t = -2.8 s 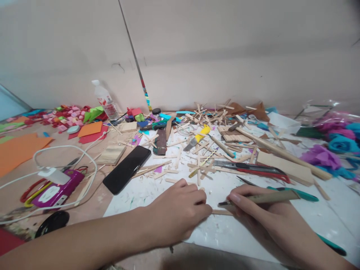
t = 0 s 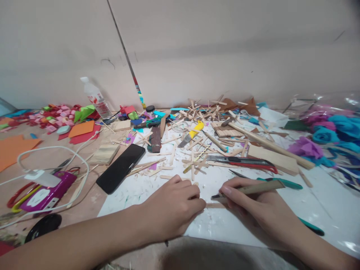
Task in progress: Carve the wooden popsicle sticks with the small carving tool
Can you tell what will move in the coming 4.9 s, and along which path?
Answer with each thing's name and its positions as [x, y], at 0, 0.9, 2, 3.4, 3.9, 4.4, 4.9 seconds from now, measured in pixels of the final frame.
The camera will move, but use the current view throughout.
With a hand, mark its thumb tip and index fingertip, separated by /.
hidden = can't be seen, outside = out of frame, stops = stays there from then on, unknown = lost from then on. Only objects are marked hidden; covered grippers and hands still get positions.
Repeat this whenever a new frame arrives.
carving tool with olive-green handle: [248, 191] [249, 190] [248, 190] [248, 187] [238, 187] [234, 187] [230, 192]
flat wooden popsicle stick: [214, 205] [214, 206] [214, 206] [211, 203] [208, 205] [206, 204] [204, 204]
left hand: [198, 209]/[198, 210] [197, 208]/[197, 211] [201, 209]/[199, 211] [188, 198]/[195, 209] [191, 201]/[198, 211] [192, 201]/[194, 212] [189, 199]/[192, 212]
right hand: [219, 185]/[221, 198] [220, 185]/[223, 200] [221, 185]/[223, 200] [219, 187]/[223, 200] [212, 189]/[224, 211] [208, 192]/[224, 215] [203, 197]/[212, 213]

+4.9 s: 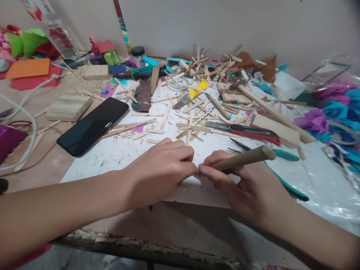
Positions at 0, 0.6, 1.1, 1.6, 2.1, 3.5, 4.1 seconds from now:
carving tool with olive-green handle: [236, 161] [230, 144] [237, 140] [238, 154] [222, 140] [265, 169] [255, 189]
flat wooden popsicle stick: [198, 172] [201, 173] [203, 173] [199, 172] [203, 175] [203, 170] [205, 169]
left hand: [182, 166]/[183, 178] [189, 166]/[188, 177] [190, 167]/[191, 176] [191, 166]/[187, 179] [193, 167]/[190, 178] [189, 166]/[189, 176] [184, 169]/[190, 176]
right hand: [201, 165]/[207, 181] [204, 151]/[210, 171] [217, 142]/[216, 163] [203, 161]/[214, 182] [199, 147]/[212, 172] [219, 165]/[218, 167] [219, 180]/[207, 181]

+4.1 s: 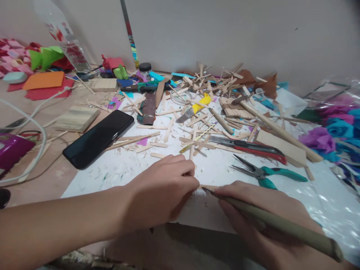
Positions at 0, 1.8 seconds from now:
left hand: [187, 186]/[192, 195] [183, 195]/[181, 200]

